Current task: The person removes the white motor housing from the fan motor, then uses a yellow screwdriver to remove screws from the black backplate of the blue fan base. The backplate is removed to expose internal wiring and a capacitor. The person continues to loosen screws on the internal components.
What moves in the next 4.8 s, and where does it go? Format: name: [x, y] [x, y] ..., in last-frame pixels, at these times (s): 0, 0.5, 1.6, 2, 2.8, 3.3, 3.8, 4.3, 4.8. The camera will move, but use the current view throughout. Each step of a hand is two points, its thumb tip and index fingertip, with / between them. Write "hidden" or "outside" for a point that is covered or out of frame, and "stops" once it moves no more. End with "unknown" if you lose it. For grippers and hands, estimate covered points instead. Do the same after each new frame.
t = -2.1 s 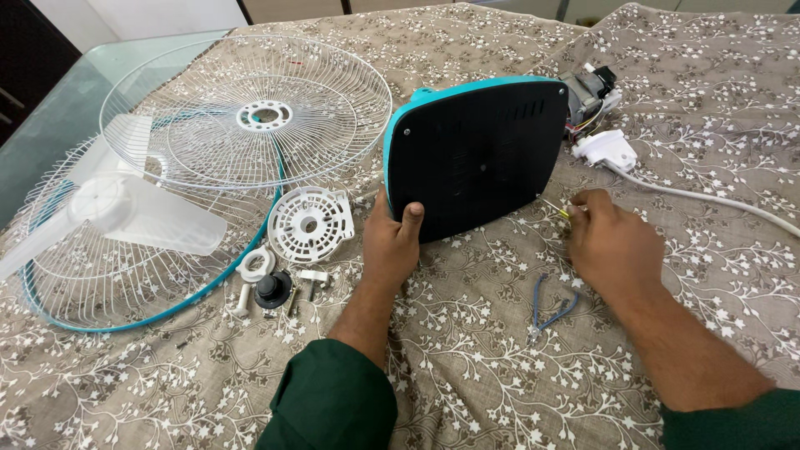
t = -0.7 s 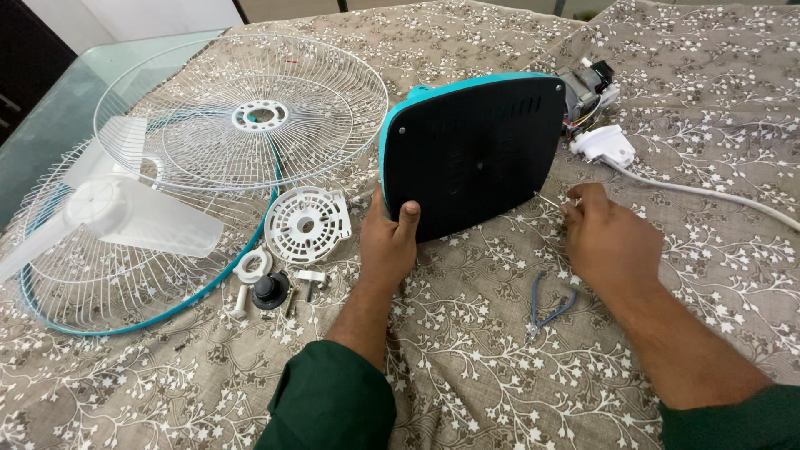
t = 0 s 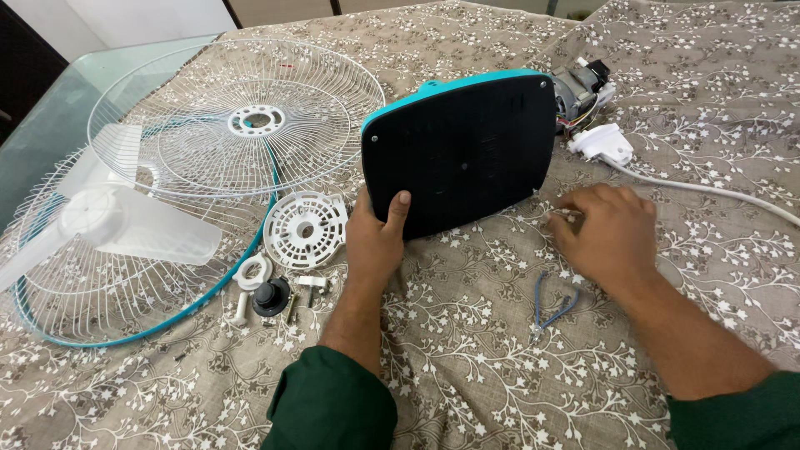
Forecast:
yellow screwdriver: [590, 219] [614, 224] [614, 224] [614, 224] [614, 224] [584, 204] [582, 186] [571, 123] [571, 113]
small silver screw: [535, 191] [542, 187] [537, 190] [511, 211] [434, 269] hidden hidden hidden hidden
left hand: [409, 191]/[387, 184] [408, 188]/[388, 179] [406, 186]/[391, 181] [407, 184]/[392, 180] [423, 195]/[381, 173] [420, 195]/[380, 175] [415, 185]/[355, 155] [480, 176]/[464, 79] [475, 170]/[462, 82]
right hand: [549, 220]/[564, 208] [531, 190]/[545, 196] [532, 196]/[544, 196] [506, 220]/[518, 212] [436, 273]/[442, 256] [567, 219]/[586, 187] [578, 201]/[585, 192] [561, 134]/[547, 136] [566, 134]/[562, 131]

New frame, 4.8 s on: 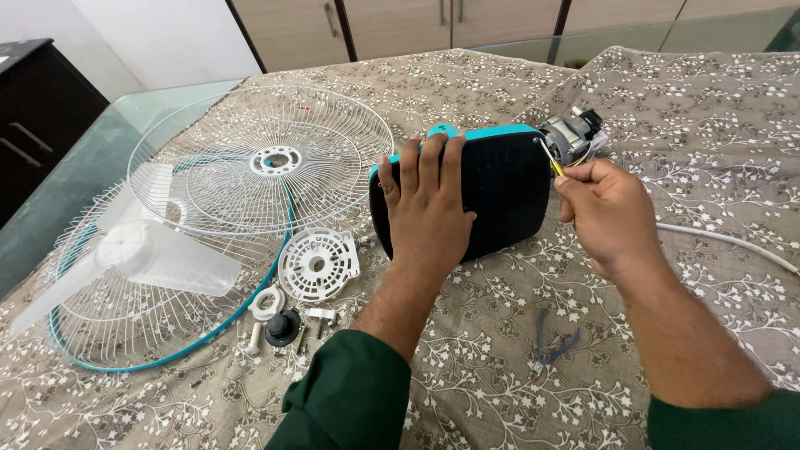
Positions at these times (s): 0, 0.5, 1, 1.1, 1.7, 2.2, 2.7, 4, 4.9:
yellow screwdriver: [558, 169] [557, 166] [576, 178] [576, 180] [564, 179] [566, 169] [570, 150] [582, 153] [584, 151]
left hand: [472, 215]/[457, 138] [471, 213]/[456, 139] [477, 217]/[458, 139] [477, 218]/[458, 138] [477, 220]/[457, 140] [437, 219]/[397, 184] [439, 229]/[401, 179] stops
right hand: [559, 182]/[556, 178] [560, 181]/[555, 178] [583, 153]/[571, 173] [583, 156]/[569, 173] [553, 178]/[561, 176] [576, 157]/[561, 182] [579, 157]/[581, 161] [586, 157]/[586, 148] [570, 153]/[610, 125]

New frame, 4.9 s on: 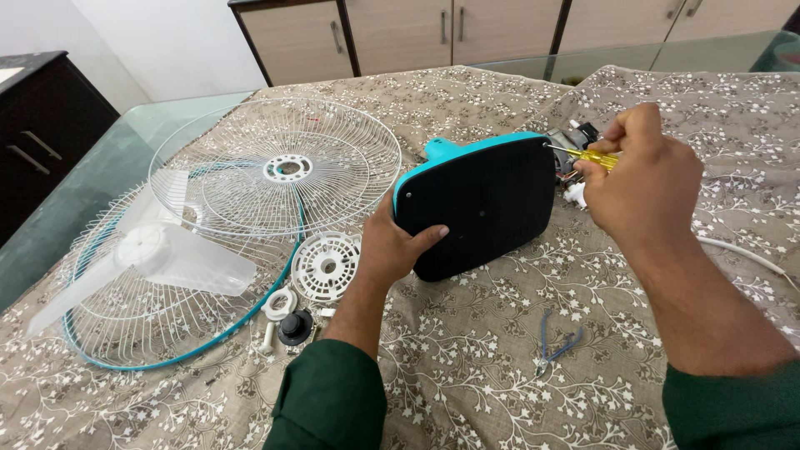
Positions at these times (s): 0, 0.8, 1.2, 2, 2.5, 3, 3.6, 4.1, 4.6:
blue fan base with black backplate: [475, 205] [476, 205] [475, 205] [487, 205] [490, 201] [489, 202] [486, 202] [496, 200] [504, 204]
yellow screwdriver: [592, 156] [589, 159] [585, 164] [587, 268] stops
small silver screw: [545, 145] [546, 145] [546, 147] [560, 151] [567, 151] [566, 150] [558, 154] [582, 170] [591, 194]
left hand: [447, 233]/[413, 182] [446, 234]/[411, 187] [445, 234]/[410, 187] [452, 264]/[417, 226] [446, 262]/[410, 221] [444, 262]/[413, 221] [445, 264]/[413, 222] [446, 268]/[422, 227] [451, 275]/[425, 233]
right hand: [577, 160]/[615, 134] [576, 156]/[613, 128] [576, 168]/[599, 139] [561, 201]/[575, 191] [567, 153]/[571, 160] [565, 150]/[572, 158] [557, 155]/[566, 160] [580, 170]/[584, 177] [594, 193]/[597, 195]

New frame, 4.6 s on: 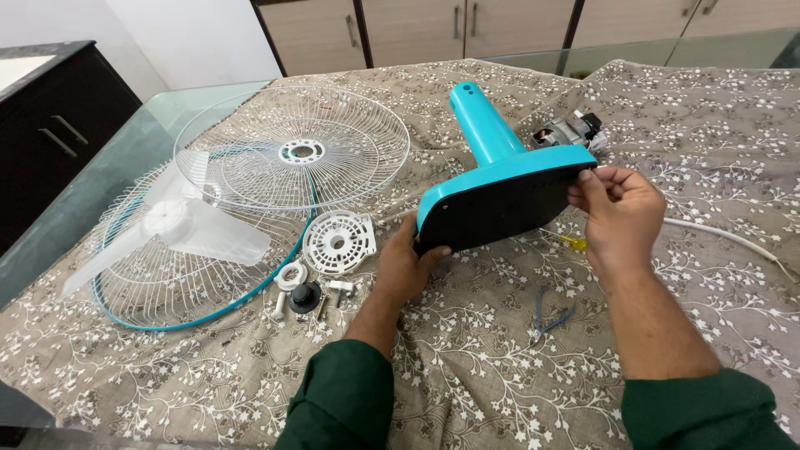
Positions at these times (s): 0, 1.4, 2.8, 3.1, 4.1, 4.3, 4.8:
blue fan base with black backplate: [502, 183] [475, 186] [481, 185] [477, 165] [529, 180] [505, 174] [486, 184]
yellow screwdriver: [574, 243] [574, 243] [562, 246] [605, 220] [550, 261] [532, 276] [544, 269]
small silver screw: [584, 174] [459, 270] hidden hidden hidden hidden hidden
left hand: [450, 249]/[427, 210] [443, 245]/[404, 202] [436, 244]/[413, 231] [416, 200]/[407, 182] [455, 241]/[450, 226] [463, 254]/[442, 219] [431, 232]/[403, 193]
right hand: [586, 173]/[590, 175] [462, 276]/[465, 272] [562, 256]/[560, 243] [589, 215]/[599, 204] [561, 215]/[553, 214] [536, 228]/[521, 240] [539, 244]/[521, 242]

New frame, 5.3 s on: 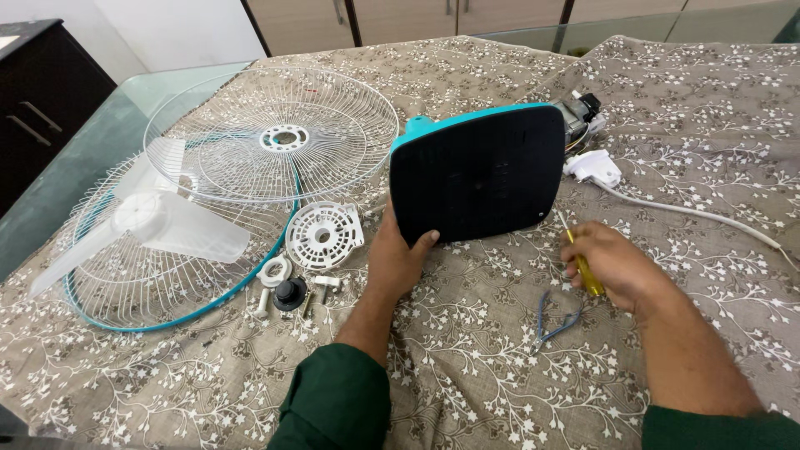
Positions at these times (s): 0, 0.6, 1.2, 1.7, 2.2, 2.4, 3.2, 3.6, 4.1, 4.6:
yellow screwdriver: [581, 260] [567, 238] [575, 250] [573, 244] [563, 229] [564, 235] [561, 225] [567, 223] [569, 225] [572, 227]
left hand: [437, 234]/[397, 185] [438, 235]/[397, 189] [443, 234]/[401, 187] [442, 233]/[409, 199] stops
right hand: [570, 248]/[562, 244] [572, 240]/[563, 242] [575, 239]/[557, 239] [573, 231]/[556, 239] [555, 238]/[567, 235] [566, 229]/[562, 235] [575, 240]/[559, 228] [569, 232]/[579, 228] [569, 237]/[572, 229] [568, 235]/[581, 230]

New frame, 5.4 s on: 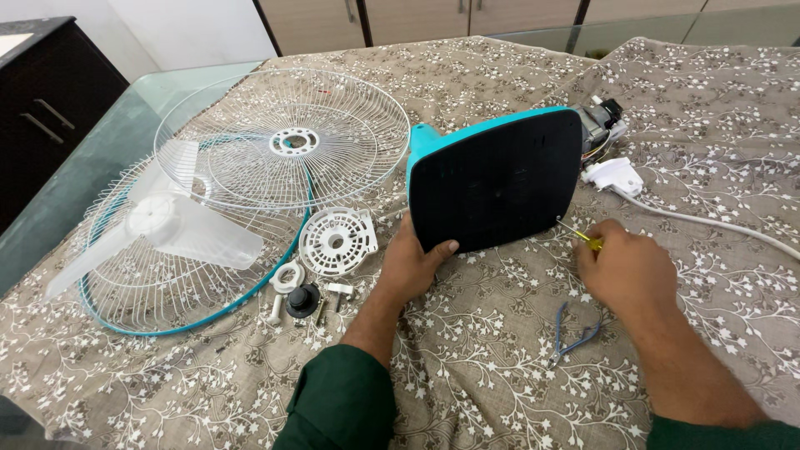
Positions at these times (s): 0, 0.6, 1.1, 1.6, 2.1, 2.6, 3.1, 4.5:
yellow screwdriver: [590, 240] [599, 227] [598, 264] [598, 260] [597, 258] [597, 255] [595, 238] [593, 241]
right hand: [579, 246]/[596, 235] [601, 233]/[595, 240] [594, 247]/[580, 254] [590, 247]/[584, 254] [592, 248]/[583, 254] [594, 245]/[585, 249] [599, 253]/[600, 243] [570, 240]/[610, 218]

